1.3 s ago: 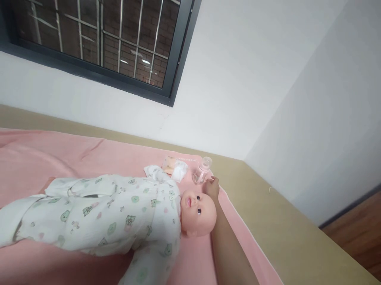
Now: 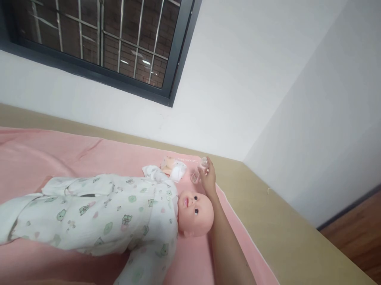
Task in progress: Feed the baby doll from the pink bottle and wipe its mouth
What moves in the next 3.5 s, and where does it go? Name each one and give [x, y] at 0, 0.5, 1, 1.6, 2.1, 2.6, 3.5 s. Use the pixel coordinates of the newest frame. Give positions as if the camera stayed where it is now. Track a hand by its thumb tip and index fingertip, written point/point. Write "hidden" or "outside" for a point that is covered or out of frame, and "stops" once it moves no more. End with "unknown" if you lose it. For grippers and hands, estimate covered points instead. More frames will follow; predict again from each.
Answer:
pink baby bottle: [199, 173] [200, 174] [200, 162] [158, 162] [138, 149] [117, 159] [111, 161]
clear bottle cap: [205, 163] [207, 164] [210, 151] [162, 154] [202, 144] [202, 175] [199, 180]
right hand: [200, 168]/[207, 158] [202, 170]/[209, 160] [203, 158]/[212, 144] [157, 171]/[159, 147] [192, 155]/[213, 130] [198, 179]/[204, 169] [198, 184]/[204, 172]

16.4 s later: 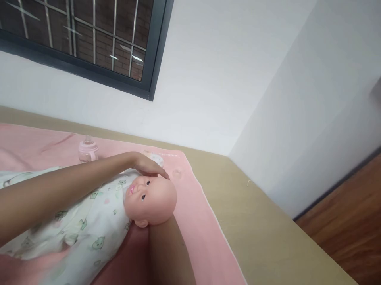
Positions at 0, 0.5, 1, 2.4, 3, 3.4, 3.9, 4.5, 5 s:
baby doll in white pajamas: [74, 215] [76, 216] [79, 214] [64, 208] stops
white tissue: [157, 160] [157, 160] [157, 160] [157, 160] [151, 165] [146, 167] [142, 183] [143, 194] [143, 193]

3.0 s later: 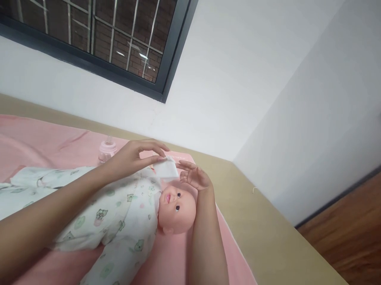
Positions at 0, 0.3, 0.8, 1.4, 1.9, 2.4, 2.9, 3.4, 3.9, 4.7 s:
white tissue: [166, 168] [162, 170] [157, 186] [157, 196] [156, 195] [158, 191] [160, 190] [163, 195] [164, 193] [159, 190]
left hand: [166, 158]/[165, 161] [167, 161]/[165, 164] [170, 179]/[170, 182] [166, 199]/[167, 199] [165, 195]/[165, 194] [164, 190]/[166, 190] [166, 189]/[169, 188] [168, 195]/[171, 194] [170, 192]/[172, 192] [167, 190]/[168, 190]
right hand: [193, 167]/[177, 164] [189, 172]/[180, 169] [183, 173]/[176, 171] stops

